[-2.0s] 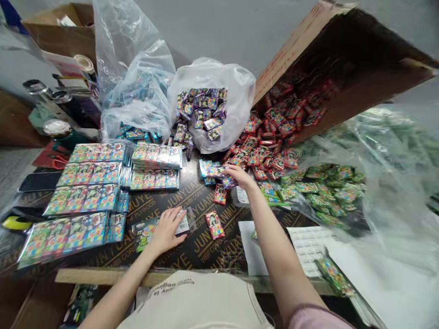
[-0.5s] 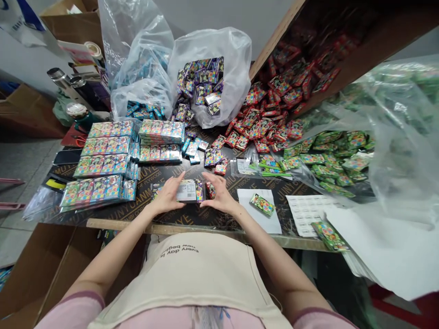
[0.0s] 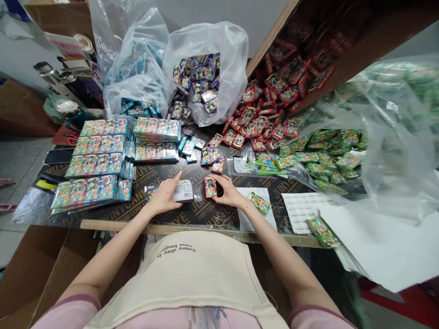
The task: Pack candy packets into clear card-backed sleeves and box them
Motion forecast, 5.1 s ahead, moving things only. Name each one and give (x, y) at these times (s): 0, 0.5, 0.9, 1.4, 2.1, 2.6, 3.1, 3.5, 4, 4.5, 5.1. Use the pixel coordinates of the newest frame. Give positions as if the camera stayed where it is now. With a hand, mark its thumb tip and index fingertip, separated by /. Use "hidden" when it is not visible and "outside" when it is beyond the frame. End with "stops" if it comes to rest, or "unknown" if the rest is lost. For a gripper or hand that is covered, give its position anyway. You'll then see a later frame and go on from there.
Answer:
red candy packet: (211, 187) (201, 187) (196, 190) (195, 189) (194, 187) (196, 194) (196, 199) (192, 190) (194, 191) hidden hidden
green candy packet: hidden hidden hidden (218, 174) (211, 182) (204, 187) (204, 190) (213, 190) (215, 187) (215, 187) (197, 182)
left hand: (180, 202)/(181, 170) (184, 200)/(185, 169) (180, 200)/(183, 172) (212, 186)/(208, 176) (195, 199)/(192, 170) (181, 207)/(186, 173) (180, 208)/(190, 177) (179, 203)/(178, 168) (181, 205)/(184, 171) (179, 201)/(172, 167) (188, 199)/(182, 164)
right hand: (215, 195)/(210, 173) (199, 200)/(202, 172) (270, 158)/(290, 149) (214, 186)/(219, 162) (210, 193)/(210, 172) (206, 199)/(208, 176) (207, 203)/(204, 179) (211, 193)/(212, 177) (199, 201)/(198, 202) (213, 198)/(216, 177) (199, 193)/(204, 167)

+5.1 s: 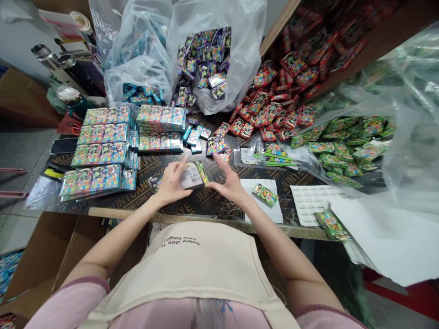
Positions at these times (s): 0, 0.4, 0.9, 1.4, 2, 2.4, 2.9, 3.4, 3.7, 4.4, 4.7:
clear card-backed sleeve: (181, 177) (202, 187) (200, 192) (202, 194) (207, 197) (208, 196) (203, 196) (199, 196) (202, 196) (189, 185) (211, 190)
left hand: (193, 190)/(187, 154) (193, 166)/(201, 168) (195, 169)/(196, 165) (202, 170)/(199, 169) (208, 178)/(211, 178) (207, 176)/(209, 176) (202, 175)/(202, 177) (206, 177)/(199, 179) (206, 178)/(206, 176) (194, 205)/(204, 197) (213, 179)/(222, 165)
right hand: (205, 184)/(210, 157) (210, 160)/(214, 158) (211, 169)/(213, 163) (210, 168)/(211, 170) (273, 176)/(270, 173) (274, 183)/(273, 186) (224, 170)/(228, 173) (203, 173)/(208, 174) (201, 170)/(203, 166) (269, 182)/(270, 184) (279, 177)/(281, 179)

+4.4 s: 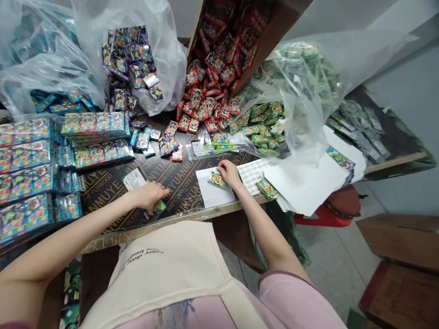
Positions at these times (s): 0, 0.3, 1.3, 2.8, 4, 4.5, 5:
clear card-backed sleeve: (145, 192) (159, 191) (152, 201) (153, 201) (106, 155) (101, 153) (101, 153)
left hand: (155, 210)/(164, 198) (162, 180)/(168, 164) (152, 179)/(153, 179) (150, 184)/(149, 185) (120, 162)/(125, 149) (174, 173)/(172, 162) (202, 178)/(199, 177)
right hand: (218, 167)/(219, 169) (223, 161)/(225, 163) (161, 173)/(159, 152) (149, 180)/(142, 148) unknown

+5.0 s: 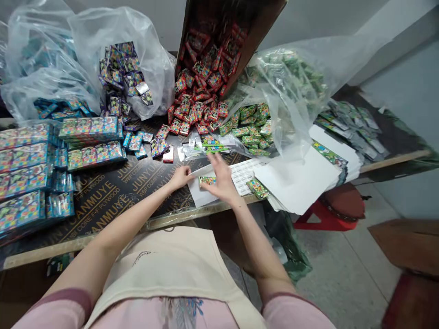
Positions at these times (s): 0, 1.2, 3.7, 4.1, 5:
white paper sheet: (205, 187) (185, 196) (208, 184) stops
clear card-backed sleeve: hidden hidden (200, 138) (202, 147) (135, 178)
left hand: (193, 177)/(188, 176) (178, 175)/(172, 182) (170, 156)/(166, 141) (162, 174)/(162, 163) (132, 161)/(146, 163)

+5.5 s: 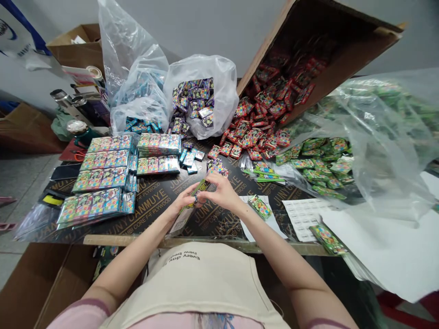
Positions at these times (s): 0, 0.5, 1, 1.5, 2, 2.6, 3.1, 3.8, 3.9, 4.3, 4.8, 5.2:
clear card-backed sleeve: (191, 205) (192, 203) (196, 193) (194, 204) (193, 198) (200, 192) (203, 207) (201, 212) (202, 211) (202, 213) (202, 213) (192, 207)
left hand: (196, 197)/(202, 183) (194, 191)/(199, 189) (186, 187)/(199, 192) (199, 210)/(206, 199) (196, 194)/(198, 201) (196, 197)/(193, 196) (199, 199)/(197, 197) (197, 196)/(196, 191) (197, 196)/(195, 192) (199, 197)/(196, 194) (198, 204)/(200, 204) (176, 189)/(175, 189)
right hand: (197, 192)/(205, 189) (202, 189)/(201, 178) (208, 182)/(210, 183) (201, 194)/(209, 192) (203, 182)/(205, 169) (201, 206)/(203, 200) (206, 195)/(206, 191) (208, 192)/(209, 191) (208, 191)/(209, 190) (208, 194)/(208, 193) (212, 202)/(209, 197) (198, 177)/(200, 165)

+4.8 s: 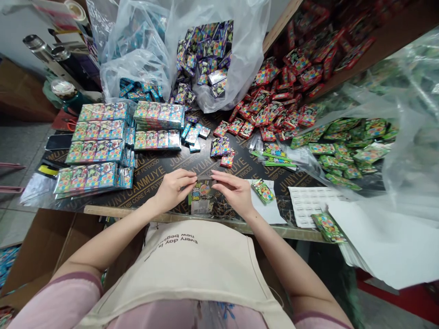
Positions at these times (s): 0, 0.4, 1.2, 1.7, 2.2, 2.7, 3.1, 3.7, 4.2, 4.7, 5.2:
clear card-backed sleeve: (202, 195) (191, 187) (172, 186) (177, 188) (178, 185) (178, 184) (176, 179) (180, 182) (175, 182) (184, 177) (180, 183)
blue candy packet: hidden hidden (195, 176) (212, 183) (204, 190) hidden hidden hidden hidden hidden hidden
purple candy packet: (216, 147) (216, 147) (216, 147) (216, 147) (216, 147) (218, 147) (211, 163) (203, 182) hidden hidden hidden
red candy packet: (227, 158) (227, 158) (227, 158) (227, 158) (227, 158) (227, 158) (228, 158) (228, 157) (224, 166) (206, 177) hidden
left hand: (197, 185)/(199, 185) (174, 168)/(173, 167) (201, 175)/(199, 173) (182, 206)/(200, 183) (189, 198)/(197, 167) (190, 195)/(195, 164) (191, 188)/(190, 157) (193, 193)/(206, 168) (192, 191)/(199, 174) (196, 190)/(195, 154) (196, 191)/(206, 178)
right hand: (213, 184)/(210, 178) (200, 155)/(203, 142) (199, 192)/(207, 169) (209, 196)/(214, 174) (202, 202)/(205, 180) (211, 160)/(218, 136) (208, 173)/(211, 151) (222, 167)/(231, 141) (217, 176)/(224, 146) (204, 194)/(209, 160) (286, 143)/(317, 131)

